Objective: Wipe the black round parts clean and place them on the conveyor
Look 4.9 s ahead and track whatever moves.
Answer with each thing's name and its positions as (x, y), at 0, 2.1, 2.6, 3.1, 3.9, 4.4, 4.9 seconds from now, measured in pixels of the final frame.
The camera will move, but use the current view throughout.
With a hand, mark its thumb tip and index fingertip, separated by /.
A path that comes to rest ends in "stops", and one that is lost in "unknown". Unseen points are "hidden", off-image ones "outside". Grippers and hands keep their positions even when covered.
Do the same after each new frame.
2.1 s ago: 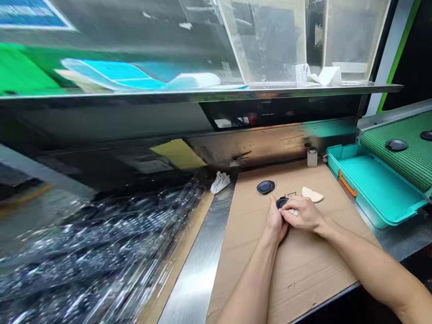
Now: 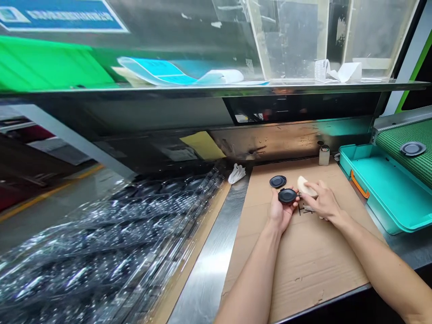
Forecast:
black round part: (287, 195) (276, 229) hidden hidden (271, 223) stops
black round part: outside outside outside (402, 151) (292, 194) (291, 197) (295, 196)
cream half-round sponge pad: (306, 186) (327, 186) hidden hidden (297, 189) (296, 196) (309, 189)
left hand: (276, 188)/(292, 187) (280, 210)/(274, 213) outside/(424, 141) (409, 151)/(394, 149) (290, 189)/(301, 185) (290, 191)/(300, 187) (287, 191)/(296, 185)
right hand: (304, 196)/(302, 186) (312, 193)/(315, 189) unknown

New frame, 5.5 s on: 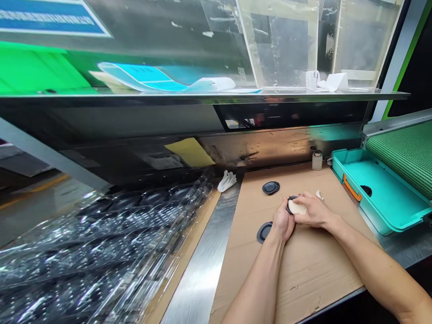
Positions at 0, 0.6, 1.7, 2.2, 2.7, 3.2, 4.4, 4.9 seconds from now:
black round part: (291, 204) (290, 208) (287, 204) (299, 211) (301, 211) (290, 207) stops
cream half-round sponge pad: (296, 206) (297, 209) (325, 190) stops
small white cloth: (319, 194) (319, 194) (302, 199) (303, 201) (304, 204) (309, 197) (302, 202) (289, 212)
left hand: (288, 197)/(297, 195) (288, 198)/(298, 195) (277, 195)/(292, 197) (293, 195)/(304, 208) (294, 197)/(306, 213) (284, 201)/(298, 199) (285, 197)/(295, 194) (284, 197)/(293, 195)
right hand: (299, 214)/(294, 204) (298, 215)/(295, 207) (302, 200)/(301, 202) (301, 201)/(303, 204) (303, 203)/(304, 207) (308, 196)/(311, 202) (296, 201)/(296, 200) (295, 212)/(290, 212)

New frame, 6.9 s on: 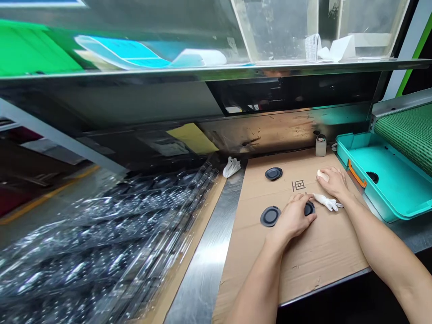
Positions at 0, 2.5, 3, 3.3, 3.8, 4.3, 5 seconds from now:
black round part: (308, 209) hidden (261, 228) stops
black round part: hidden (410, 138) (296, 192) (292, 188) (293, 189) (297, 189) (293, 189)
cream half-round sponge pad: (322, 175) hidden (305, 180) (294, 189) (299, 183) (303, 178) (299, 191)
left hand: (316, 216)/(316, 199) (416, 140)/(406, 134) (292, 182)/(298, 181) (289, 184)/(297, 179) stops
right hand: (319, 178)/(320, 173) (320, 184)/(317, 179) (301, 186)/(301, 179) (294, 195)/(290, 186) (296, 192)/(294, 184) (301, 188)/(300, 178) (299, 197)/(297, 192)

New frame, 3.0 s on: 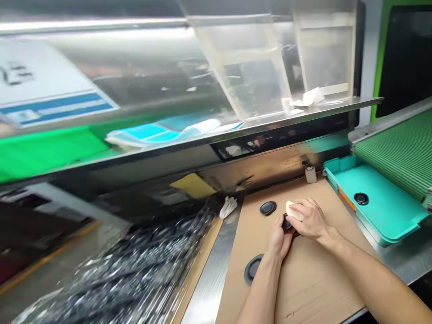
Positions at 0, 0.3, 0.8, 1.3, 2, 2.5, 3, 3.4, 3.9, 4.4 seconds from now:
cream half-round sponge pad: (293, 211) (280, 224) (285, 216) (291, 208) (288, 224) (293, 220) (286, 224) (290, 209) (286, 218) (300, 206)
right hand: (290, 218)/(289, 210) (284, 228)/(280, 219) (286, 224)/(285, 216) (292, 218)/(291, 208) (290, 229)/(288, 223) (295, 228)/(292, 223) (290, 226)/(286, 214) (292, 216)/(290, 208) (290, 219)/(289, 210) (303, 209)/(302, 200)

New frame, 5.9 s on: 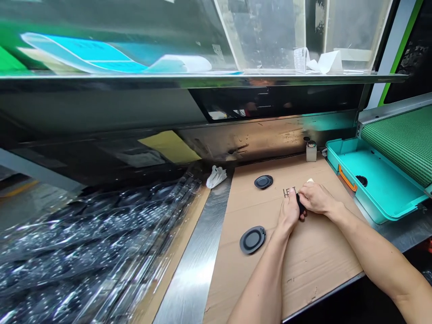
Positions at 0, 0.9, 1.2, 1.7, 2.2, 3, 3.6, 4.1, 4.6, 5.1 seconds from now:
black round part: (300, 203) (302, 203) (288, 197) (288, 196) (292, 197) (283, 195) (296, 196) (292, 193) (284, 190) (282, 191)
small white cloth: hidden hidden (311, 186) (298, 187) (297, 199) (289, 205) (301, 190) (297, 200) (318, 181) (337, 186)
left hand: (293, 187)/(306, 204) (295, 187)/(305, 207) (280, 191)/(296, 190) (281, 188)/(294, 189) (284, 188)/(297, 187) (274, 191)/(288, 186) (293, 190)/(297, 184) (287, 191)/(292, 182) (273, 187)/(285, 183) (270, 187)/(288, 185)
right hand: (300, 195)/(302, 200) (301, 196)/(303, 201) (305, 186)/(303, 189) (300, 187)/(297, 186) (297, 201)/(293, 201) (290, 204)/(287, 205) (298, 189)/(295, 191) (297, 200)/(292, 200) (317, 179)/(316, 180) (307, 188)/(313, 184)

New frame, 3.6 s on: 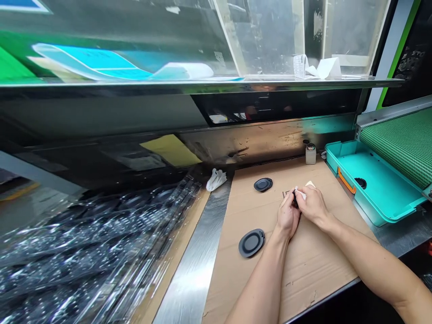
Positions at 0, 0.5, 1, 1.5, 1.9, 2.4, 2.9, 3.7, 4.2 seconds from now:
black round part: (295, 199) (291, 196) (284, 193) (281, 194) (282, 196) (284, 196) (281, 196) (292, 200) (297, 199)
cream half-round sponge pad: (310, 184) (310, 184) (311, 190) (308, 188) (287, 197) (305, 188) (306, 188) stops
small white cloth: (300, 193) (296, 203) (317, 183) (336, 188) stops
left hand: (293, 193)/(296, 187) (286, 194)/(291, 185) (272, 190)/(285, 186) (269, 190)/(288, 188) (274, 192)/(285, 187) (274, 191)/(282, 189) (270, 191)/(286, 188) (280, 190)/(297, 190) (303, 195)/(289, 185)
right hand: (298, 192)/(294, 193) (296, 203)/(292, 203) (316, 181)/(315, 183) (306, 191)/(313, 186) (289, 203)/(286, 195) (304, 191)/(305, 188) stops

